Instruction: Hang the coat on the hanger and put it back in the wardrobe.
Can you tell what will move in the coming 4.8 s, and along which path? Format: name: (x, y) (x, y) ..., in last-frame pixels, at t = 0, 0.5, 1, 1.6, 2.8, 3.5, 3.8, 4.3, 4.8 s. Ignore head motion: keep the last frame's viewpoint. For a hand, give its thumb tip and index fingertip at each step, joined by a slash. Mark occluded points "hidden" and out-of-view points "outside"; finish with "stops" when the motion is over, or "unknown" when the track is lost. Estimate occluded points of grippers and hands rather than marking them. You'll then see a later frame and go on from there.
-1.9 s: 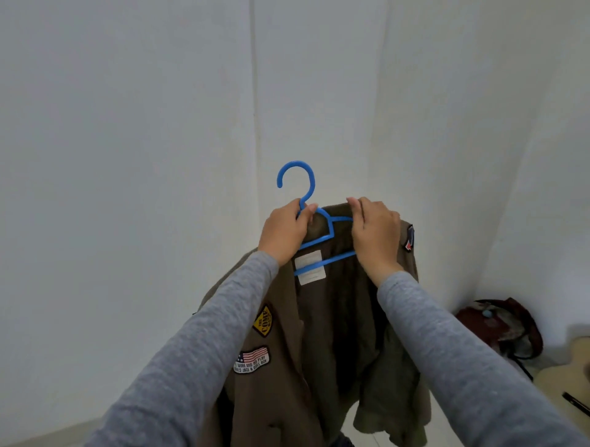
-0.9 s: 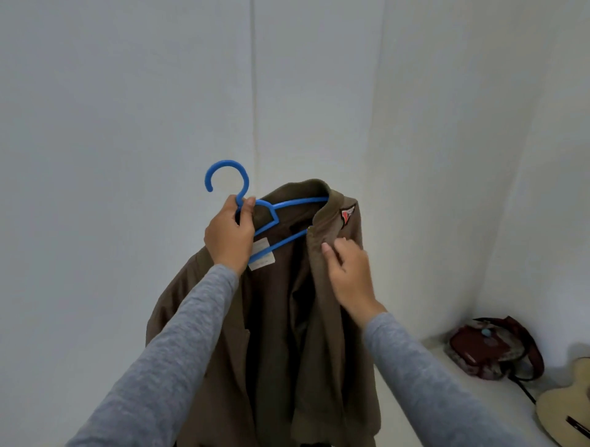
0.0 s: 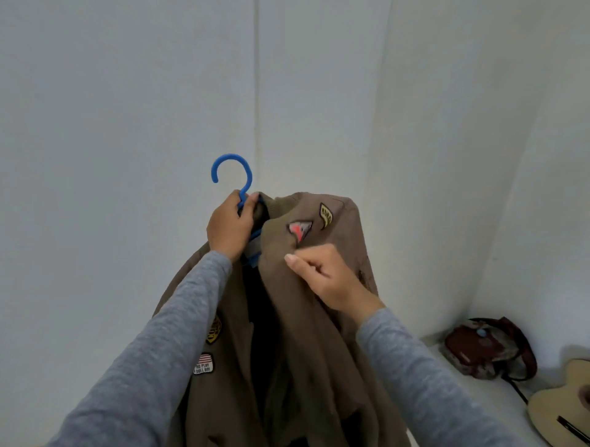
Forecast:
olive-brown jacket with patches: (286, 332) (281, 321) (305, 337) (295, 343) (337, 409) outside hidden hidden hidden
blue plastic hanger: (251, 226) (246, 238) (255, 243) (281, 244) (345, 300) outside hidden hidden hidden
left hand: (253, 192)/(250, 208) (249, 195)/(256, 207) (260, 204)/(265, 220) (294, 207)/(294, 220) (295, 300)/(300, 294) outside unknown
right hand: (290, 251)/(305, 278) (364, 236)/(359, 249) (390, 222)/(384, 240) (342, 234)/(341, 244) (376, 286)/(382, 297) outside unknown

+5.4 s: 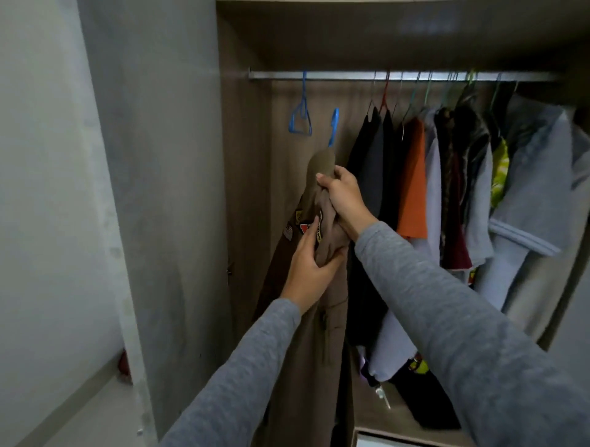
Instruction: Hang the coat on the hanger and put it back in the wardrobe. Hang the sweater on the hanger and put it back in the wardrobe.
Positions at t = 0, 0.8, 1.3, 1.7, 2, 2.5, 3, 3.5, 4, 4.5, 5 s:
olive-brown jacket with patches: (313, 309) (354, 156) (344, 157) (331, 154) (331, 154) (331, 154) (331, 154) (331, 154) (331, 154) (331, 154) hidden
blue plastic hanger: (333, 136) (347, 64) (343, 74) (346, 73) (346, 73) (346, 73) (346, 73) (346, 73) (346, 73) (346, 73) hidden
blue plastic hanger: (301, 117) (301, 117) (301, 117) (306, 106) (299, 116) (295, 87) (291, 114) (320, 134) (326, 205) (258, 274) hidden
left hand: (349, 248)/(324, 218) (363, 134)/(343, 115) (354, 142)/(345, 130) (294, 136)/(306, 143) (297, 121)/(305, 122) (294, 116)/(296, 115) (289, 145)/(290, 141) (306, 179)/(306, 172) (342, 174)/(308, 153) (258, 278)/(246, 301) unknown
right hand: (318, 176)/(319, 170) (344, 91)/(342, 88) (335, 101)/(339, 100) (303, 78)/(306, 84) (297, 103)/(296, 107) (304, 98)/(304, 97) (301, 143)/(303, 142) (336, 130)/(331, 139) (364, 177)/(365, 195) (307, 247)/(317, 277) unknown

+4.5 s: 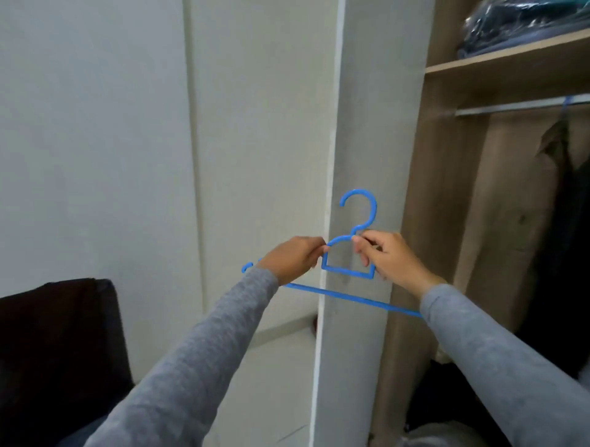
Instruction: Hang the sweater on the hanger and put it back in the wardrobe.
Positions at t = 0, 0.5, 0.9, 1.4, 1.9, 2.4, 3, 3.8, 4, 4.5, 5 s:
blue plastic hanger: (348, 263) (11, 325) outside outside (8, 275) (31, 284) (28, 292) (16, 295) (15, 291) (31, 263) (18, 242)
dark brown sweater: (57, 355) (57, 355) (57, 355) (57, 355) (21, 385) (44, 391) (22, 385) (15, 390) (4, 387) outside outside
left hand: (325, 245)/(319, 258) outside outside outside outside outside outside outside outside outside outside
right hand: (354, 237)/(358, 257) (7, 304)/outside outside outside (1, 254)/(1, 257) (26, 262)/(23, 265) (23, 269)/(22, 272) (9, 274)/(6, 278) (6, 267)/(8, 271) (22, 240)/(22, 243) (25, 220)/(20, 222)

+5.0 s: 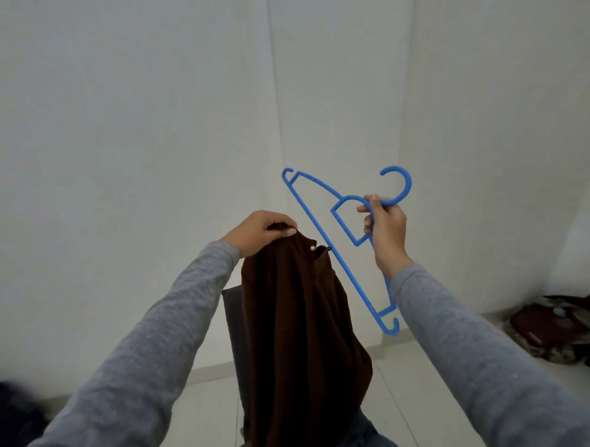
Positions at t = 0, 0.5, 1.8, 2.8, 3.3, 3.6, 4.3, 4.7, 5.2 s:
blue plastic hanger: (349, 225) (304, 200) (306, 267) (278, 264) (287, 261) (307, 272) (289, 255) (298, 246) (316, 248)
dark brown sweater: (302, 341) (306, 361) (266, 378) (245, 369) (245, 364) (267, 364) (271, 376) (278, 364) (302, 377)
left hand: (293, 232)/(298, 232) (300, 268)/(306, 266) (207, 251)/(205, 246) (172, 209)/(176, 218) (166, 222)/(170, 226) (188, 230)/(189, 231) (218, 278)/(217, 267) (180, 280)/(197, 270) (242, 271)/(257, 250)
right hand: (374, 197)/(364, 200) (342, 165)/(326, 174) (335, 248)/(329, 264) (307, 263)/(301, 265) (310, 254)/(305, 256) (311, 264)/(312, 269) (294, 215)/(300, 218) (305, 204)/(312, 210) (323, 203)/(330, 207)

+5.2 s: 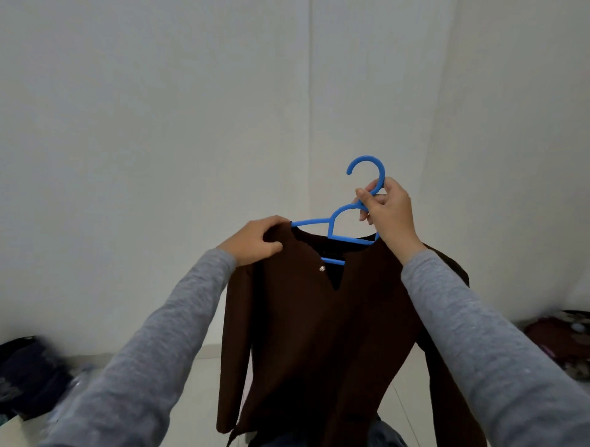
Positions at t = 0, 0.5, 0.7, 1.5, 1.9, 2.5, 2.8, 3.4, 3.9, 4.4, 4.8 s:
blue plastic hanger: (351, 228) (371, 236) (376, 241) (349, 178) (310, 179) outside hidden hidden hidden hidden hidden
dark brown sweater: (327, 341) (346, 347) (352, 352) (324, 339) (315, 361) outside outside hidden hidden hidden outside
left hand: (279, 242)/(293, 226) (317, 228)/(317, 237) (329, 235)/(328, 245) (298, 175)/(303, 179) (271, 174)/(279, 175) (439, 233)/(441, 238) outside unknown
right hand: (362, 186)/(369, 190) (376, 192)/(382, 195) (381, 200)/(387, 202) (460, 191)/(470, 184) outside/(588, 338) outside unknown

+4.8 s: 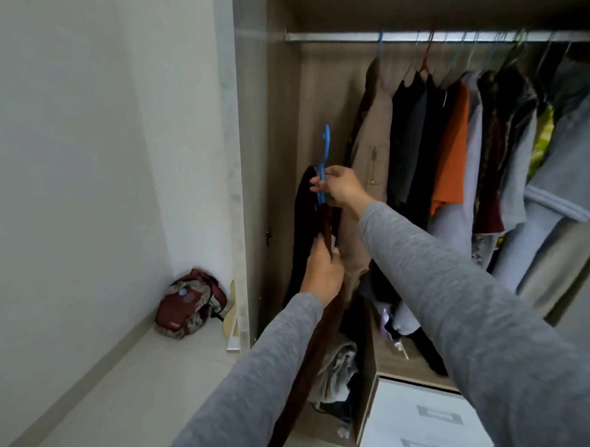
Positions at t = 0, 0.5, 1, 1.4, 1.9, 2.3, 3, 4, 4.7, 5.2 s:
blue plastic hanger: (322, 187) (316, 128) (332, 79) (332, 64) (333, 67) (338, 66) (352, 58) hidden hidden hidden
dark brown sweater: (313, 309) (317, 229) (335, 169) (335, 138) (334, 137) (335, 145) (343, 183) hidden hidden outside
white-grey wardrobe door: (578, 318) (578, 318) (578, 318) (578, 318) (578, 318) (578, 318) (578, 318) (578, 318) outside outside
left hand: (335, 248)/(332, 230) (327, 176)/(313, 160) (336, 124)/(328, 107) (332, 102)/(331, 89) (331, 100)/(333, 90) (334, 111)/(331, 104) (342, 179)/(343, 178) outside outside outside
right hand: (322, 184)/(320, 174) (314, 126)/(313, 116) (325, 76)/(324, 70) (326, 61)/(327, 60) (328, 68)/(332, 66) (330, 75)/(328, 74) (354, 138)/(349, 134) outside outside outside

